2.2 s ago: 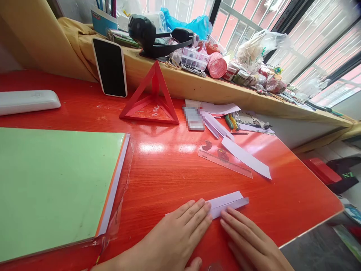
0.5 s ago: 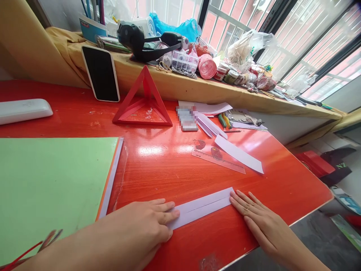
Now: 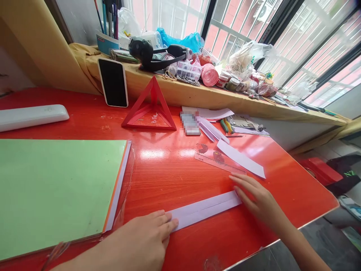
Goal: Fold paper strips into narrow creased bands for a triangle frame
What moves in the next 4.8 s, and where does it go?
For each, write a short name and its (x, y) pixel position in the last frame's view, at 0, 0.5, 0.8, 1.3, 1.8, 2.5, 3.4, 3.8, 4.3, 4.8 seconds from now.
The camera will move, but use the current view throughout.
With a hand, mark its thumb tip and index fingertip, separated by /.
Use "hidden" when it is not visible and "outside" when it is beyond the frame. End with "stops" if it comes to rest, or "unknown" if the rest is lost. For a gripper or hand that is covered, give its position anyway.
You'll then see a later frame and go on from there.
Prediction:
folded lavender paper strip: (204, 209) (195, 206) (190, 205) (182, 203) (182, 204) (182, 204) (183, 204) (183, 204) (182, 204) (181, 191)
clear plastic ruler: (221, 165) (218, 163) (220, 165) (219, 203) (220, 211) (223, 239) (216, 185) (213, 171) (212, 160) (217, 159)
right hand: (237, 188)/(228, 178) (225, 169)/(216, 160) (225, 170)/(213, 164) (220, 204)/(207, 192) (222, 212)/(209, 203) (226, 234)/(210, 224) (220, 185)/(209, 179) (214, 172)/(207, 165) (212, 157)/(208, 151) (197, 175)/(186, 167)

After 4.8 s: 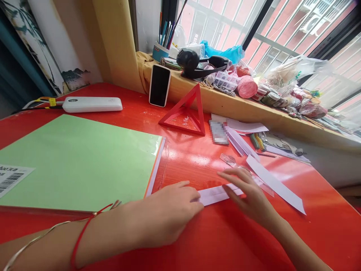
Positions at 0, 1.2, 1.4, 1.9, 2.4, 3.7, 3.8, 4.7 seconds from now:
folded lavender paper strip: (209, 196) (212, 204) (210, 203) (203, 200) (205, 199) (207, 192) stops
left hand: (184, 215)/(196, 220) (178, 209)/(180, 222) (177, 215)/(180, 227) (180, 233)/(177, 249) (182, 232)/(183, 241) (186, 230)/(186, 236) (186, 232)/(186, 237) (181, 228)/(184, 238)
right hand: (226, 185)/(215, 174) (208, 209)/(202, 219) (201, 217)/(197, 220) (188, 233)/(185, 231) (198, 226)/(201, 240) (196, 210)/(200, 220) stops

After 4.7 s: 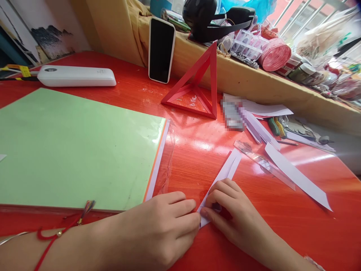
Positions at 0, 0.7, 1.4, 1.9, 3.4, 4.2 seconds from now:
left hand: (191, 228)/(194, 237) (195, 226)/(196, 234) (202, 227)/(209, 225) (206, 227)/(213, 224) (196, 228)/(198, 234) (196, 232)/(191, 241)
right hand: (204, 204)/(210, 216) (217, 195)/(210, 203) (216, 193)/(209, 198) (215, 194)/(209, 198) (219, 213)/(215, 227) (211, 212)/(208, 221)

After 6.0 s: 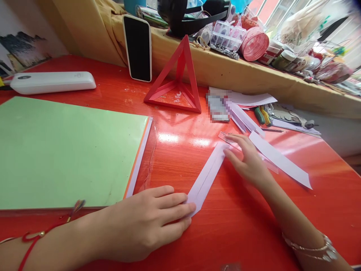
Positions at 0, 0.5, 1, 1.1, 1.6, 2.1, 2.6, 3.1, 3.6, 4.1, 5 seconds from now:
folded lavender paper strip: (207, 178) (172, 179) (171, 165) (171, 163) (171, 163) (171, 162) (170, 163) (173, 162) (176, 165) (175, 165) (184, 170)
clear plastic ruler: (248, 152) (250, 153) (225, 184) (222, 183) (222, 185) (223, 187) (218, 182) (217, 178) (215, 174) (214, 175) (232, 166)
left hand: (178, 224)/(190, 224) (179, 235)/(194, 232) (173, 220)/(196, 202) (173, 221)/(196, 202) (176, 221)/(194, 201) (176, 222)/(196, 202) (176, 226)/(198, 198) (175, 224)/(194, 197) (174, 227)/(197, 208) (174, 228)/(197, 208) (174, 224)/(180, 230)
right hand: (223, 151)/(221, 141) (231, 148)/(230, 143) (204, 188)/(201, 184) (201, 190)/(192, 183) (197, 184)/(189, 179) (200, 181)/(189, 175) (201, 187)/(191, 185) (198, 178)/(188, 171) (201, 183)/(187, 177) (200, 186)/(185, 181) (218, 164)/(206, 159)

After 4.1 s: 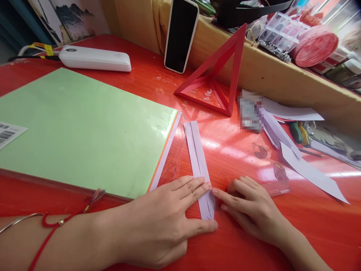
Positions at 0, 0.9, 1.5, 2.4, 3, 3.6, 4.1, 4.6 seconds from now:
folded lavender paper strip: (199, 167) (211, 176) (221, 184) (240, 207) (248, 216) (241, 252) (235, 245) (233, 245)
clear plastic ruler: (250, 193) (269, 186) (272, 189) stops
left hand: (192, 237)/(221, 222) (197, 235)/(201, 243) (193, 217)/(195, 225) (198, 202)/(191, 211) (201, 193)/(197, 204) (199, 198)/(200, 205) (196, 239)/(210, 221) (192, 234)/(208, 220)
right hand: (225, 198)/(209, 188) (247, 177)/(234, 169) (224, 216)/(206, 207) (223, 223)/(205, 220) (221, 215)/(209, 217) (220, 216)/(202, 202) (212, 192)/(203, 192) (211, 194)/(198, 194)

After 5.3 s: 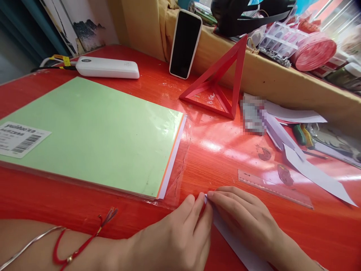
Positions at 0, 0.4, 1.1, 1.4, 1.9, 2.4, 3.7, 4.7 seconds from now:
folded lavender paper strip: (236, 239) (235, 240) (239, 239) (237, 238) (235, 238) (235, 236) (239, 240) (242, 245)
clear plastic ruler: (275, 189) (275, 189) (275, 189) (274, 185) (283, 197) (283, 198) (264, 219) (255, 181)
left hand: (202, 233)/(215, 221) (207, 237)/(215, 220) (208, 238)/(214, 219) (206, 238)/(215, 222) (210, 240)/(223, 226) (211, 238)/(223, 225) (211, 239)/(227, 225) (218, 247)/(231, 231)
right hand: (221, 206)/(204, 197) (225, 207)/(206, 197) (233, 198)/(221, 200) (249, 178)/(244, 163) (263, 199)/(257, 182) (266, 198)/(270, 198) (260, 182)/(265, 164) (233, 198)/(219, 196)

